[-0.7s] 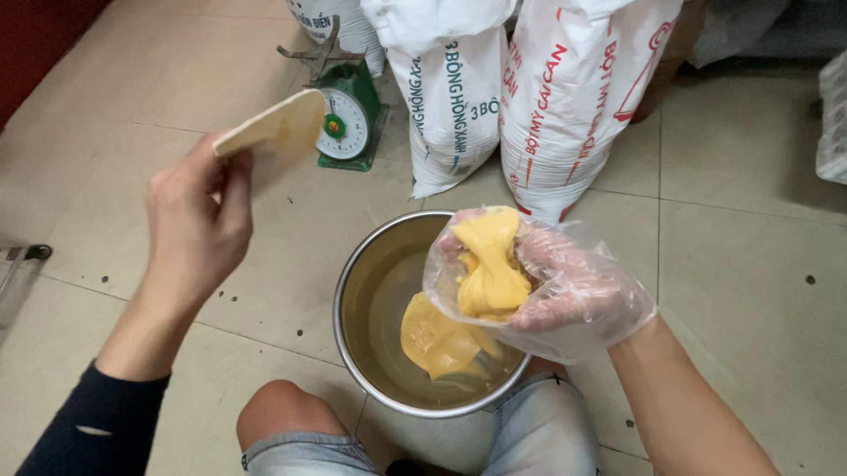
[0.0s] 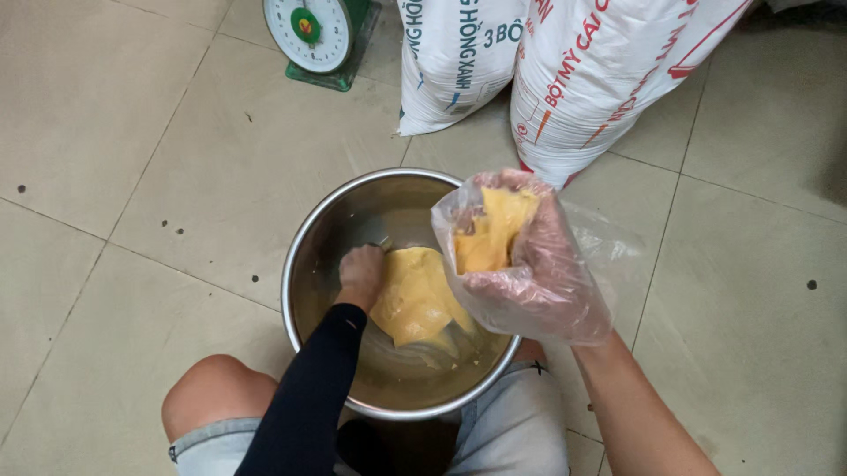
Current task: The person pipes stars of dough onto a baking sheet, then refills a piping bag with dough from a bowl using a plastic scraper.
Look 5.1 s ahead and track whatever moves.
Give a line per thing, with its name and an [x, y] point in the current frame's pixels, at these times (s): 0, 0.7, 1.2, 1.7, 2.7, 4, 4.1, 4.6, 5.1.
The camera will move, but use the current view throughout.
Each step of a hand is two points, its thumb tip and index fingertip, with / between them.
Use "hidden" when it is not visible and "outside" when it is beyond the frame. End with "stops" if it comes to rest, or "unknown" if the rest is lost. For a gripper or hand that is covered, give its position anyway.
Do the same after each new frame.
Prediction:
white plastic scraper: [381, 246] [401, 316] stops
clear piping bag with yellow dough: [510, 254] [513, 274] [453, 301] [461, 329] [561, 313] [514, 319] [498, 323] [464, 379] [476, 269]
left hand: [373, 263]/[374, 264] [437, 219]/[458, 223] [422, 312]/[403, 257] [436, 326]/[431, 307] [556, 337]/[557, 327] [523, 337]/[523, 313] [522, 331]/[524, 329] [486, 371]/[501, 250] [487, 265]/[484, 246]
right hand: [473, 285]/[497, 177] [487, 314]/[503, 234] [464, 306]/[447, 273] [467, 303]/[460, 294] [552, 244]/[538, 300] [417, 298]/[455, 308] [419, 254]/[451, 306] [488, 264]/[482, 274] [495, 334]/[506, 266]

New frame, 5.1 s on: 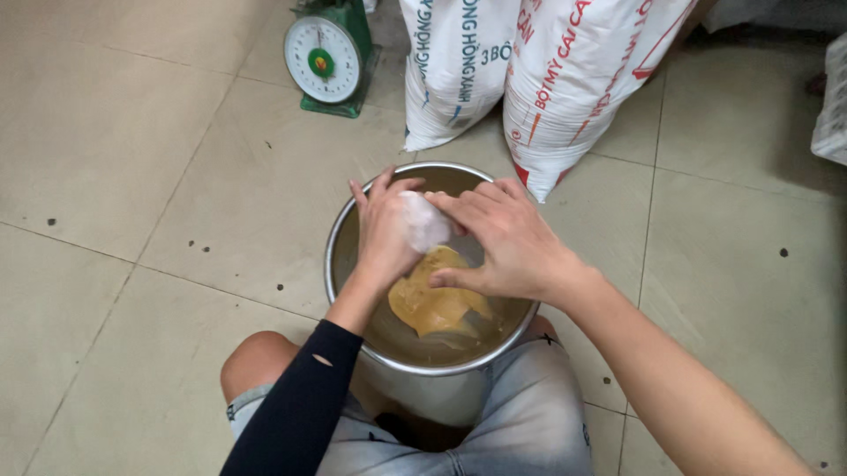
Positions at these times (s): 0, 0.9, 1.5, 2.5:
clear piping bag with yellow dough: [426, 227] [352, 191] [338, 183] [378, 349]
left hand: [434, 222]/[431, 208] [362, 157]/[355, 179] [346, 153]/[346, 174] [313, 337]/[338, 337]
right hand: [443, 260]/[446, 205] [521, 146]/[495, 158] [530, 136]/[503, 149] [652, 295]/[630, 296]

